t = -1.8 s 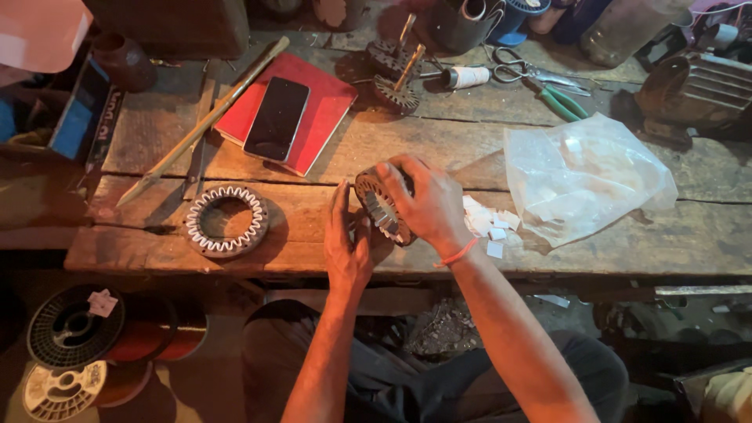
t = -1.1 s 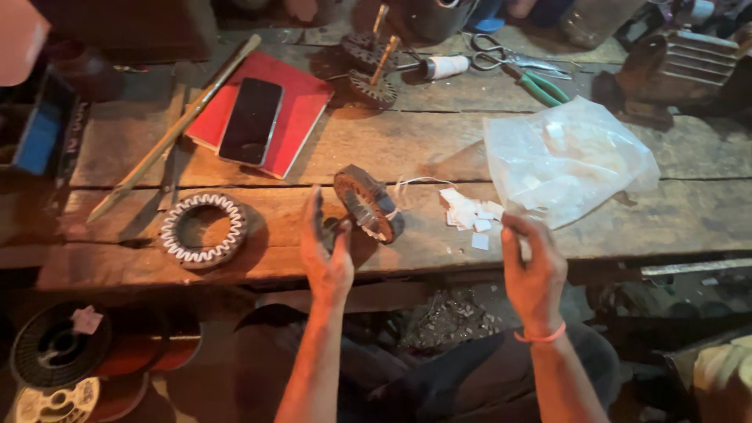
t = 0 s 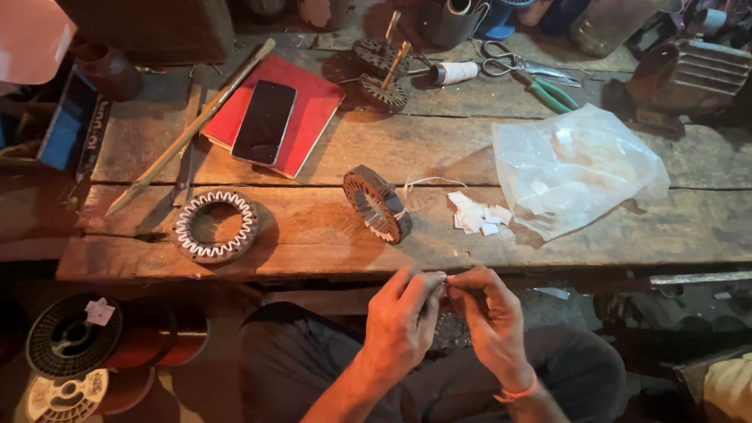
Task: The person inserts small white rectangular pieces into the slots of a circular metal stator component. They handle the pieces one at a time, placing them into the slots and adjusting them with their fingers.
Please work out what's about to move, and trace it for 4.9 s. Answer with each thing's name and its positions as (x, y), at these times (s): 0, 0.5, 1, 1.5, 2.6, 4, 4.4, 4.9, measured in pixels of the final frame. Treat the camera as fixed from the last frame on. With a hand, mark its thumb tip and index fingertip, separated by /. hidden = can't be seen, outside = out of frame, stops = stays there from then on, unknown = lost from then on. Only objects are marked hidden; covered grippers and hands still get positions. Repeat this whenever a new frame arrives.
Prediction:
small white paper piece: (444, 280) (417, 280) (407, 269) (342, 218) (358, 210) hidden hidden hidden
left hand: (438, 292)/(439, 278) (405, 282)/(413, 272) (390, 289)/(401, 257) (342, 231)/(332, 210) (352, 216)/(350, 197) (349, 208)/(334, 188) (344, 210)/(328, 192) (333, 230)/(326, 213)
right hand: (458, 296)/(454, 286) (432, 281)/(429, 275) (427, 266)/(422, 263) (398, 238)/(417, 211) (398, 235)/(403, 210) (472, 224)/(477, 207) (473, 223)/(478, 211) (469, 225)/(469, 211)

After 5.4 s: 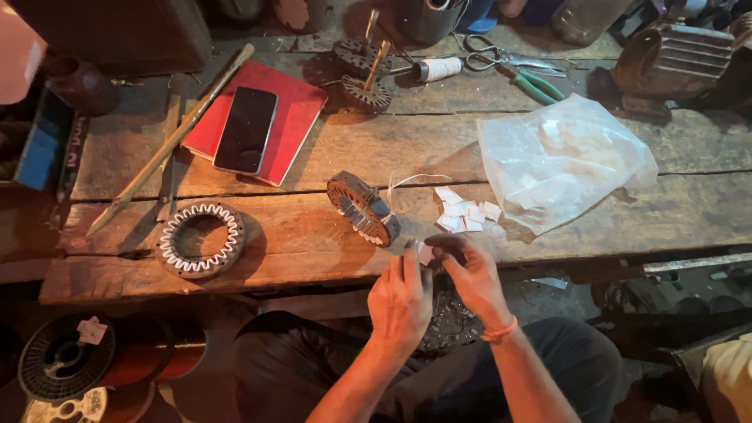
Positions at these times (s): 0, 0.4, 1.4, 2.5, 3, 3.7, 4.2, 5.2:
small white paper piece: (425, 253) (424, 249) (431, 244) (421, 277) (404, 268) (339, 217) (342, 219) hidden
left hand: (427, 268)/(414, 243) (422, 262)/(414, 242) (429, 258)/(422, 235) (414, 283)/(416, 269) (396, 276)/(392, 261) (342, 231)/(333, 221) (338, 235)/(333, 214) (340, 228)/(334, 218)
right hand: (439, 253)/(431, 242) (439, 252)/(432, 242) (439, 244)/(433, 230) (439, 279)/(436, 271) (420, 263)/(415, 258) (379, 243)/(384, 225) (378, 244)/(384, 222) (383, 247)/(395, 213)

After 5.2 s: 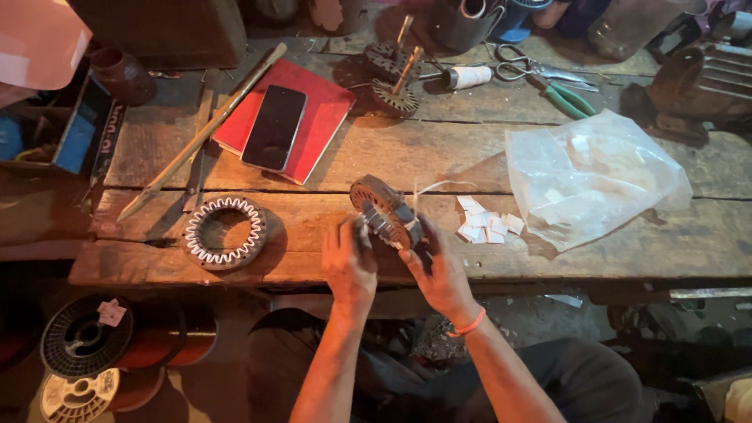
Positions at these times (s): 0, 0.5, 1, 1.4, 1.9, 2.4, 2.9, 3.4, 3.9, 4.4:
dark metal stator ring with tied string: (385, 213) (383, 210) (379, 208) (372, 203) (369, 198) (368, 201) (368, 201) (368, 201) (366, 200) (379, 219)
small white paper piece: (440, 242) (440, 242) (429, 268) (424, 260) (391, 258) (411, 259) (412, 285) (423, 266) (353, 234) (358, 232)
left hand: (362, 230)/(357, 219) (366, 248)/(377, 216) (376, 249)/(386, 224) (372, 244)/(382, 221) (368, 245)/(375, 215) (395, 281)/(400, 265) (412, 286)/(413, 280) (408, 292)/(419, 262) (354, 242)/(346, 228) (359, 240)/(352, 227)
right hand: (404, 252)/(418, 219) (442, 254)/(441, 230) (443, 287)/(436, 269) (434, 260)/(437, 253) (399, 253)/(398, 215) (420, 261)/(418, 239) (428, 286)/(425, 275) (433, 267)/(430, 269) (389, 210)/(403, 175) (413, 243)/(408, 210)

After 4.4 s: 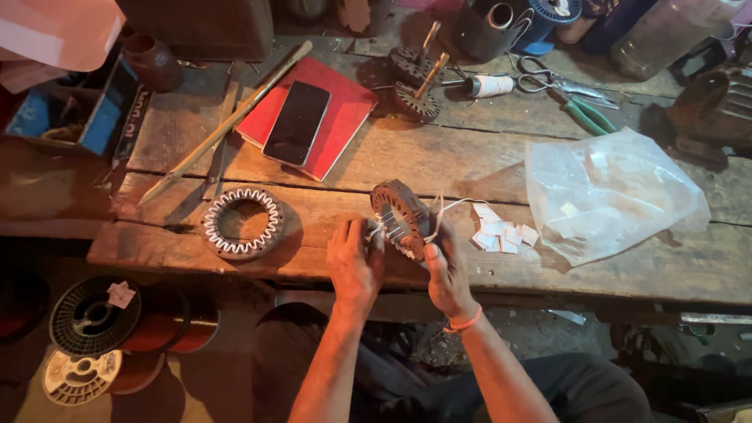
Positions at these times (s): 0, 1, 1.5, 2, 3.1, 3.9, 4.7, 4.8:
left hand: (377, 239)/(371, 227) (380, 241)/(379, 225) (378, 247)/(376, 231) (386, 249)/(385, 234) outside (461, 419)/(479, 389) (449, 293)/(455, 283) (449, 293)/(448, 287)
right hand: (431, 246)/(428, 213) (437, 246)/(432, 217) (434, 247)/(431, 216) (427, 251)/(425, 215) (412, 260)/(436, 210) (517, 250)/(518, 240) (469, 290)/(461, 278) (463, 293)/(460, 280)

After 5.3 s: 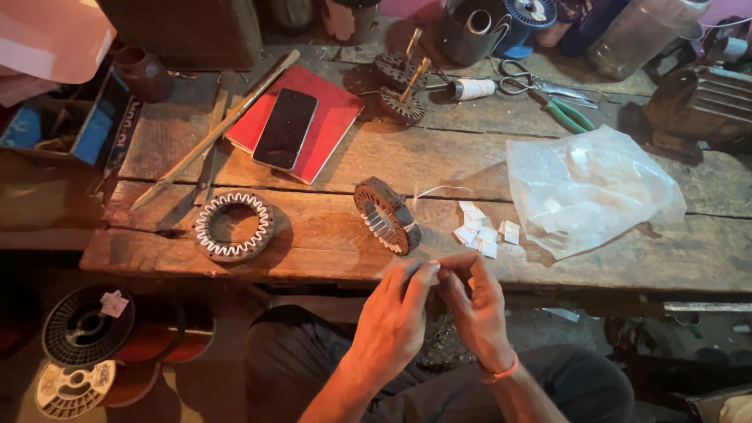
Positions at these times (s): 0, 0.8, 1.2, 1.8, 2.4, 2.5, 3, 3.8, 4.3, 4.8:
dark metal stator ring with tied string: (387, 216) (383, 211) (384, 210) (384, 212) (381, 210) (381, 209) (379, 205) (363, 209) (367, 211) (370, 213)
small white paper piece: (435, 273) (353, 214) (362, 225) (356, 221) (359, 222) (362, 218) hidden hidden hidden hidden
left hand: (418, 299)/(430, 265) (350, 225)/(344, 206) (357, 228)/(355, 215) (352, 227)/(347, 213) (358, 219)/(356, 214) (357, 220)/(356, 212) (345, 217)/(337, 203) (334, 214)/(319, 198) (334, 215)/(314, 198) (331, 216)/(313, 200)
right hand: (445, 276)/(442, 270) (407, 240)/(402, 215) (411, 236)/(403, 211) (412, 233)/(401, 210) (411, 228)/(401, 204) (410, 228)/(399, 201) (404, 231)/(394, 204) (359, 198)/(374, 192) (370, 197)/(377, 176) (485, 241)/(486, 219)

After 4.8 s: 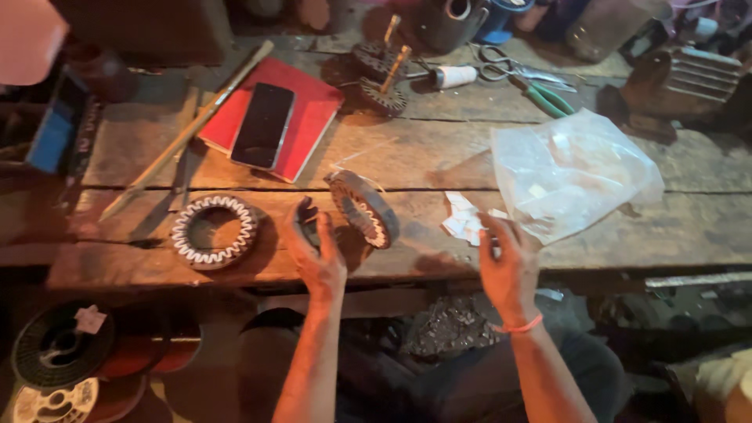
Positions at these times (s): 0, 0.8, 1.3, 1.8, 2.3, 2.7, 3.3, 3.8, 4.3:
pile of small white paper pieces: (468, 219) (452, 216) (446, 226) (414, 236) stops
small white paper piece: hidden hidden hidden hidden (428, 253) (431, 256) (431, 251) (426, 269) (434, 279)
left hand: (324, 216)/(304, 201) (325, 218)/(306, 206) (325, 218)/(310, 206) (327, 220)/(311, 207) (319, 224)/(306, 210) (305, 241)/(294, 223) (378, 282)/(369, 259) (425, 279)/(426, 266) (427, 291)/(433, 276)
right hand: (480, 234)/(480, 212) (454, 266)/(446, 232) (442, 229)/(458, 192) (402, 260)/(410, 220) (434, 269)/(435, 244) (443, 264)/(437, 246) (443, 258)/(443, 236) (439, 287)/(436, 264) (445, 286)/(442, 275)

